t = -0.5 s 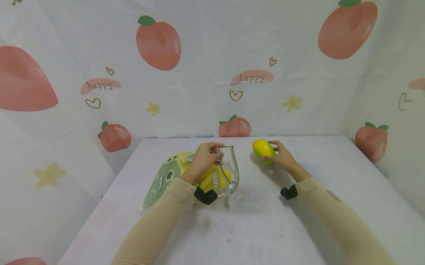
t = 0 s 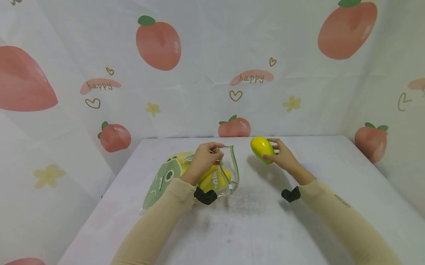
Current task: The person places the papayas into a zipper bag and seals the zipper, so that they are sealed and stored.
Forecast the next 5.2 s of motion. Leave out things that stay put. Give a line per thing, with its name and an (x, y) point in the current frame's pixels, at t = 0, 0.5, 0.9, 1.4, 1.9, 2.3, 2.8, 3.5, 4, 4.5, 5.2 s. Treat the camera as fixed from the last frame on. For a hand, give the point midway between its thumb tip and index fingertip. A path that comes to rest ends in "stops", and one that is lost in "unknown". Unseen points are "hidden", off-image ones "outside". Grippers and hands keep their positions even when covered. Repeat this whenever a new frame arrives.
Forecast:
yellow-green papaya: (262, 149) (262, 150) (256, 156) (249, 165) (241, 174) (238, 174) (233, 174) (226, 173) (223, 170) (221, 170) (228, 171)
right hand: (264, 148) (263, 148) (258, 155) (250, 165) (242, 174) (238, 173) (236, 174) (230, 171) (227, 168) (227, 169) (236, 170)

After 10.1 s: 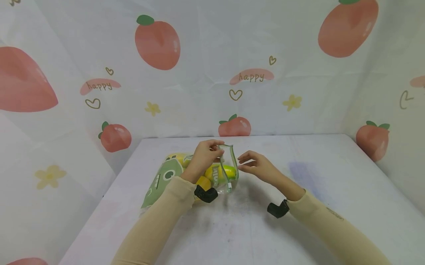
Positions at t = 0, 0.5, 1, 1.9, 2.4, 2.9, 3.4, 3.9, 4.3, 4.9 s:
yellow-green papaya: (221, 173) (221, 173) (221, 173) (221, 173) (221, 173) (221, 173) (221, 173) (219, 169) (217, 164) (217, 164)
left hand: (223, 148) (223, 148) (223, 149) (225, 196) (224, 200) (220, 195) (221, 196) (223, 198) (223, 201) (225, 203)
right hand: (237, 165) (234, 182) (227, 189) (228, 189) (228, 191) (227, 192) (227, 191) (227, 182) (230, 171) (232, 158)

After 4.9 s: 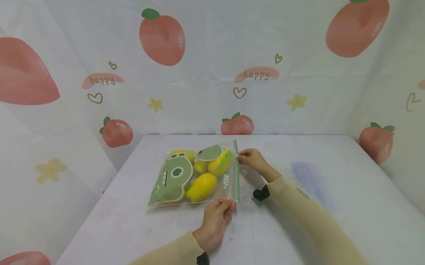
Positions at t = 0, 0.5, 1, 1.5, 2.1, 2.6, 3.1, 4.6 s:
yellow-green papaya: (220, 163) (220, 164) (222, 164) (224, 165) (227, 167) (227, 167) (227, 167) (251, 169)
clear zipper bag with green cartoon print: (197, 174) (197, 175) (199, 175) (201, 176) (204, 177) (204, 177) (204, 177) (229, 179)
left hand: (229, 202) (230, 201) (231, 205) (234, 207) (242, 224) (218, 190) (175, 159) (164, 167)
right hand: (235, 157) (234, 150) (237, 147) (240, 146) (243, 147) (244, 154) (243, 166) (269, 170)

